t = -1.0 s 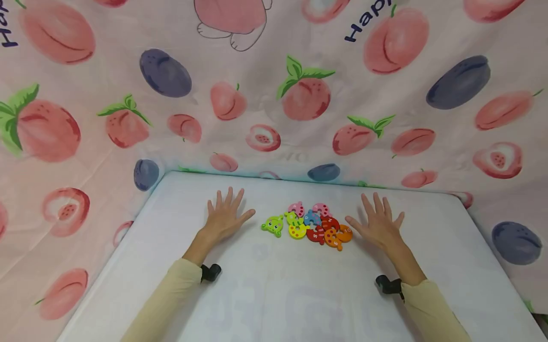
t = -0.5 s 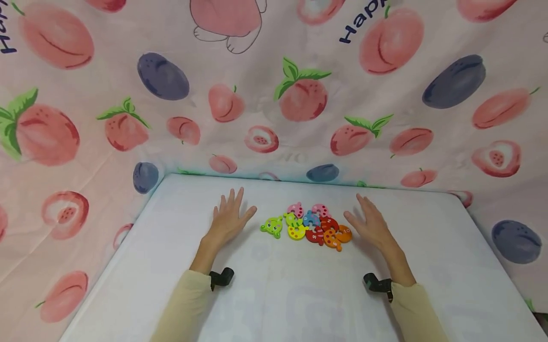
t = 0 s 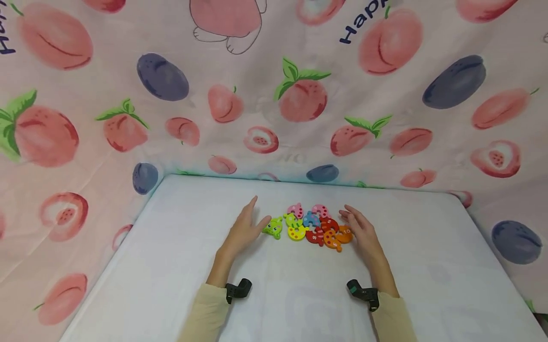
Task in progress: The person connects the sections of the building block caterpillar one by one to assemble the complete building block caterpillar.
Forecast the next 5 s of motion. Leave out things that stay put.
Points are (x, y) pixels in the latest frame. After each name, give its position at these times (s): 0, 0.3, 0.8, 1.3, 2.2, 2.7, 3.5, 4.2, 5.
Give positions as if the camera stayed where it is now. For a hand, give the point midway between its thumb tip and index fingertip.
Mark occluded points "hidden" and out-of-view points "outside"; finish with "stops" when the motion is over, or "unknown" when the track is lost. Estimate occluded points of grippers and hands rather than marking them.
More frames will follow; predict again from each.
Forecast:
left hand: (264, 206) (272, 214) (280, 222) (280, 227) (279, 230) (277, 229) (276, 230) (275, 230) (271, 228)
right hand: (346, 209) (346, 212) (336, 218) (333, 220) (331, 226) (334, 227) (335, 229) (338, 228) (336, 233)

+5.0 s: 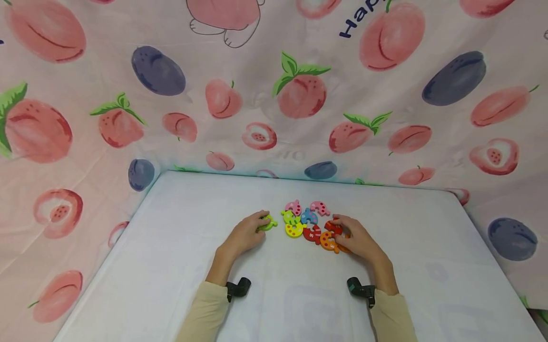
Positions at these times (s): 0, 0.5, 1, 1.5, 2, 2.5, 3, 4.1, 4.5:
red caterpillar body block: (334, 227) (334, 226) (336, 226) (338, 224) (339, 222) (340, 219) (336, 218) (316, 224) (311, 227)
right hand: (334, 230) (333, 227) (333, 226) (334, 223) (337, 221) (339, 218) (333, 217) (314, 222) (306, 225)

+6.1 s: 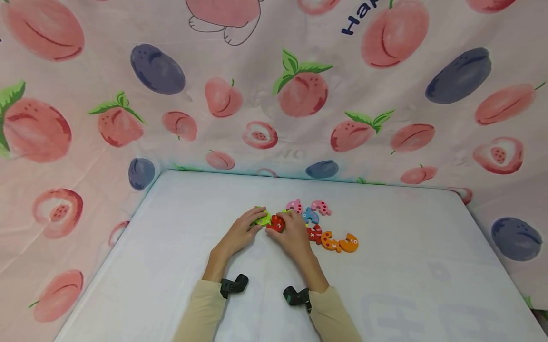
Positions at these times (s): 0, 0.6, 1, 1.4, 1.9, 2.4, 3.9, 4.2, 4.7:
green caterpillar head block: (263, 219) (261, 218) (257, 217) (252, 215) stops
red caterpillar body block: (277, 223) (272, 221) (266, 220) stops
right hand: (273, 222) (270, 219) (264, 218) (258, 217) (258, 218) (258, 218) (324, 234) (326, 238) (329, 236)

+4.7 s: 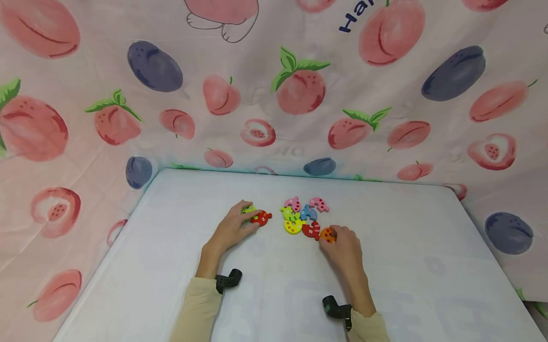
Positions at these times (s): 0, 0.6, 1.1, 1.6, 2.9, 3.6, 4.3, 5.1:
orange dotted body block: (329, 235) (318, 234) (319, 229) stops
right hand: (327, 233) (315, 233) (313, 232) (315, 229) stops

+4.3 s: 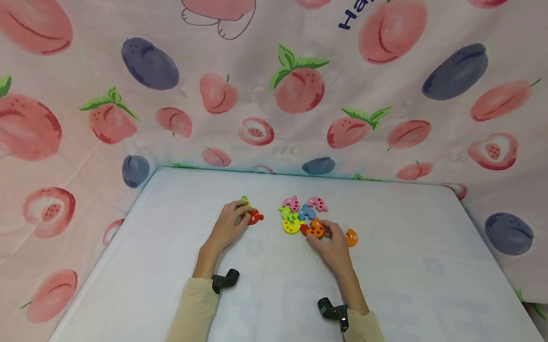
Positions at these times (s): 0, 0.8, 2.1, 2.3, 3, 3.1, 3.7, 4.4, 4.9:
orange dotted body block: (316, 229) (315, 228) (263, 215) stops
lime green body block: (289, 214) (289, 214) (289, 214) (289, 214) (289, 214) (289, 214) (289, 214) (289, 214) (301, 217)
yellow dotted body block: (291, 227) (291, 227) (291, 227) (291, 227) (291, 227) (291, 227) (291, 227) (291, 227) (306, 231)
red striped number block: (305, 230) (305, 230) (305, 230) (305, 230) (305, 230) (305, 230) (305, 230) (305, 230) (320, 236)
right hand: (315, 228) (316, 227) (262, 215) (262, 214) (261, 214) (261, 214) (261, 215) (262, 217) (270, 221)

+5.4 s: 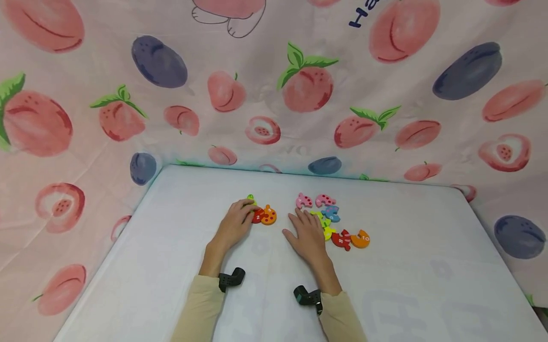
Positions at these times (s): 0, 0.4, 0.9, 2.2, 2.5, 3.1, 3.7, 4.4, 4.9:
pink dotted body block: (304, 200) (306, 198) (306, 198) (306, 198) (306, 198) (306, 198) (304, 199) (298, 209) (293, 218)
blue caterpillar body block: (330, 214) (345, 214) stops
lime green body block: (322, 219) (336, 221) stops
yellow dotted body block: (327, 233) (340, 234) stops
red striped number block: (341, 239) (353, 246) stops
orange number 10 tail block: (360, 239) (370, 241) stops
right hand: (288, 223) (300, 222) unknown

